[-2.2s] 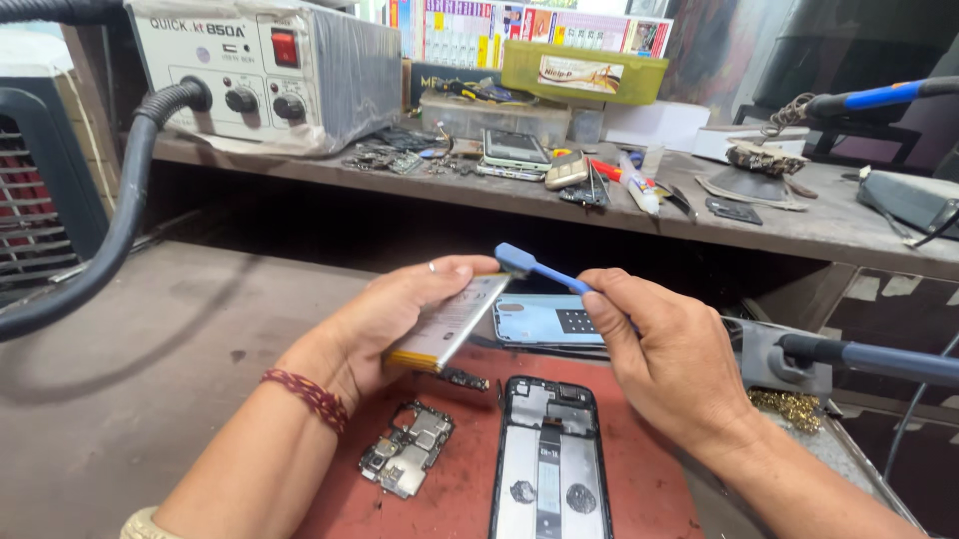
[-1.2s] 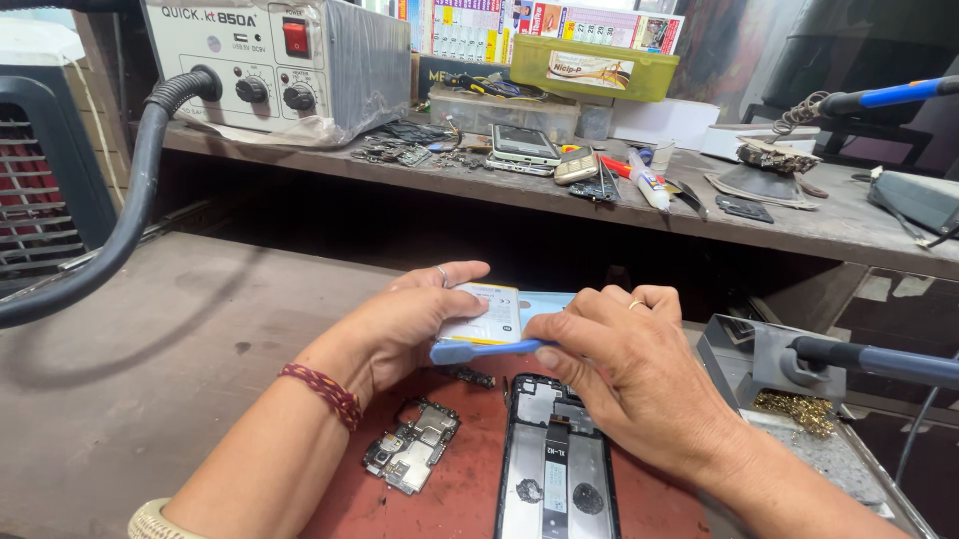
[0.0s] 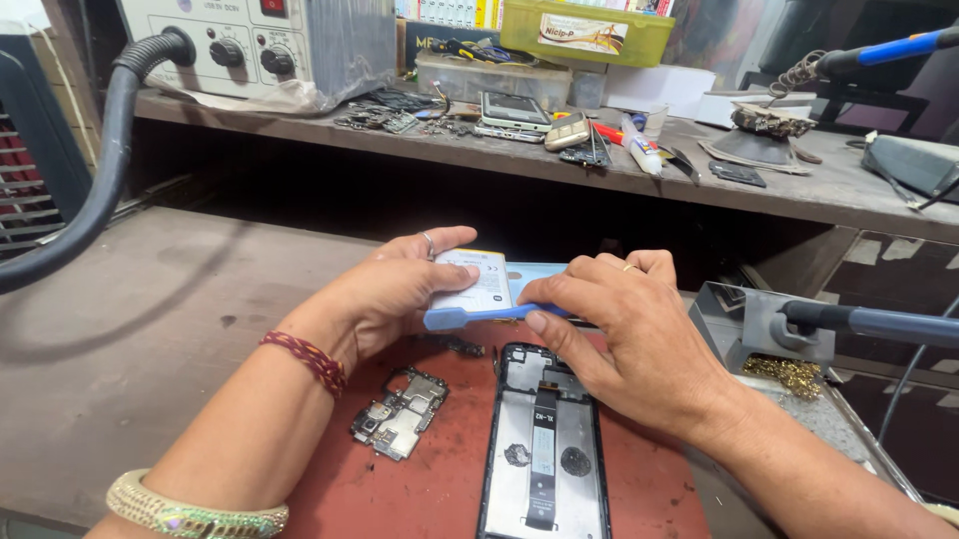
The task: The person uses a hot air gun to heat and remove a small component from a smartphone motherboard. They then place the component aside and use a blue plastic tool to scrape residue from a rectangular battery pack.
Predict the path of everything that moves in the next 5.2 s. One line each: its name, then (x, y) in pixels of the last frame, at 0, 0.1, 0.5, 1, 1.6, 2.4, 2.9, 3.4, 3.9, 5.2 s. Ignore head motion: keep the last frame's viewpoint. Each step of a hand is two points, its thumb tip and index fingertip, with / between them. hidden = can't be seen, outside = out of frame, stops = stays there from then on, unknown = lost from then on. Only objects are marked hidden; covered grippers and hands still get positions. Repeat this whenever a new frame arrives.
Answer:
silver phone battery with yellow edges: (472, 284) (470, 284) (460, 276) (474, 285) (461, 279) (454, 294) (457, 307) (460, 308) (464, 313) (478, 274)
blue plastic brush tool: (502, 313) (506, 315) (542, 304) (505, 317) (530, 306) (555, 271) (527, 288) (481, 335) (506, 302) (526, 276)
left hand: (474, 272)/(473, 236) (472, 269)/(471, 235) (459, 259)/(462, 226) (476, 269)/(476, 235) (448, 246)/(460, 225) (452, 257)/(480, 243) (456, 263)/(489, 252) (450, 226)/(492, 255) (457, 233)/(497, 263) (448, 254)/(455, 234)
right hand: (536, 327)/(530, 311) (542, 328)/(537, 314) (573, 317)/(569, 304) (538, 329)/(533, 315) (559, 309)/(553, 296) (577, 284)/(572, 273) (556, 303)/(549, 284) (527, 346)/(506, 324) (529, 320)/(532, 292) (555, 295)/(547, 268)

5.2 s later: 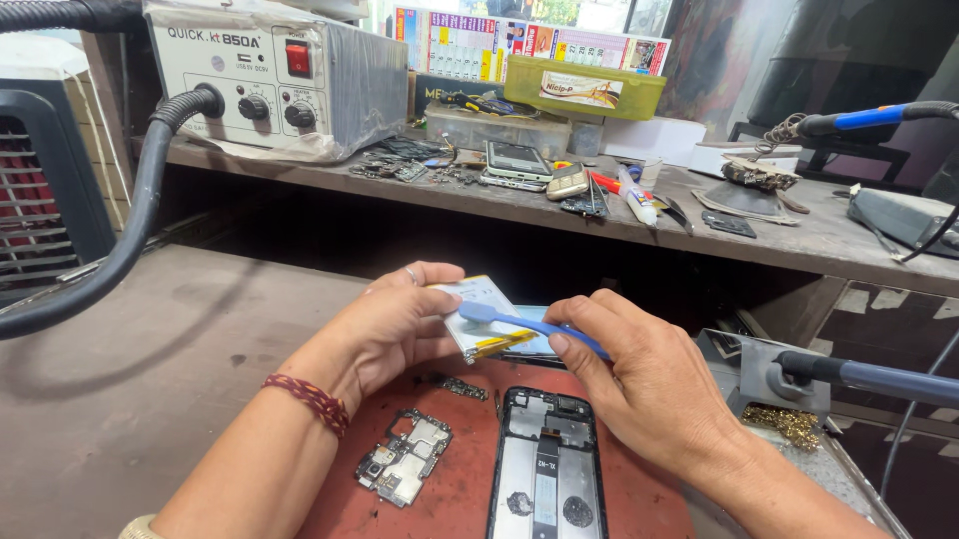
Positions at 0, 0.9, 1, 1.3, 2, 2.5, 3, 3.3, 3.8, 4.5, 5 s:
silver phone battery with yellow edges: (482, 317) (497, 332) (492, 330) (492, 325) (489, 325) (507, 326) (480, 286) (482, 283) (501, 281) (505, 274) (510, 278)
blue plastic brush tool: (529, 323) (527, 332) (528, 339) (529, 353) (537, 342) (537, 335) (543, 317) (543, 320) (549, 314) (534, 320) (529, 327)
left hand: (454, 298)/(460, 278) (458, 298)/(483, 291) (451, 293)/(476, 288) (446, 290)/(474, 288) (445, 292)/(467, 275) (463, 289)/(485, 290) (451, 302)/(435, 267) (451, 300)/(455, 266) (465, 295)/(466, 280) (473, 303)/(498, 276) (478, 307)/(506, 279)
right hand: (557, 343)/(550, 316) (565, 344)/(548, 328) (566, 347)/(548, 335) (562, 358)/(551, 349) (563, 346)/(561, 335) (557, 339)/(560, 328) (569, 328)/(567, 311) (571, 329)/(572, 317) (571, 322)/(572, 315) (557, 334)/(555, 329) (555, 337)/(550, 327)

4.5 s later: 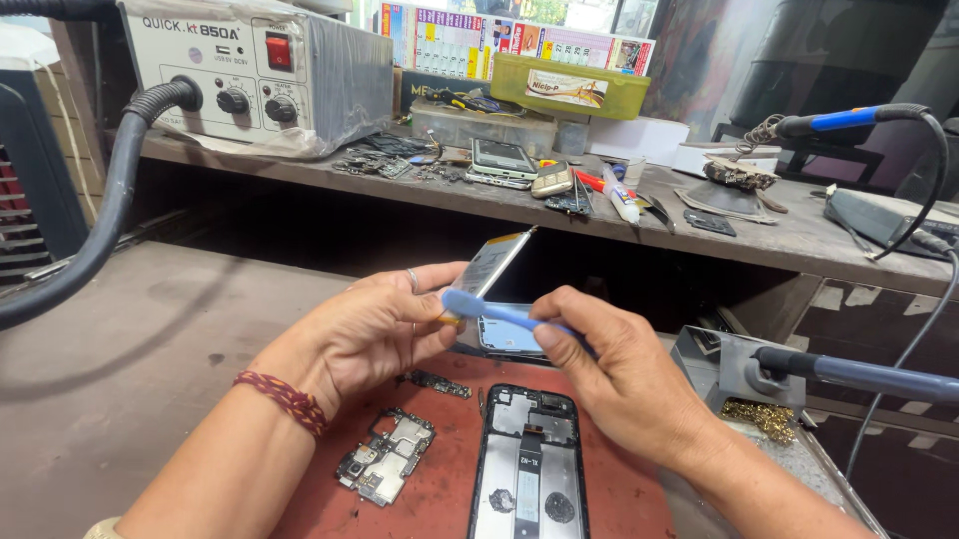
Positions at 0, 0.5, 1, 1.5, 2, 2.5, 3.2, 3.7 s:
silver phone battery with yellow edges: (487, 271) (492, 275) (487, 284) (460, 276) (468, 278) stops
blue plastic brush tool: (515, 317) (510, 324) (498, 333) (511, 324) (496, 325) (488, 335) (481, 330) (485, 324)
left hand: (454, 301)/(480, 273) (459, 305)/(488, 277) (456, 307)/(487, 281) (434, 283)/(459, 280) (447, 288)/(455, 287) (446, 284)/(464, 276) (446, 273)/(468, 276) (450, 277)/(465, 274)
right hand: (538, 331)/(536, 326) (536, 334)/(532, 324) (522, 348)/(520, 330) (531, 339)/(532, 330) (515, 342)/(519, 331) (516, 350)/(520, 339) (506, 348)/(499, 330) (519, 348)/(506, 318)

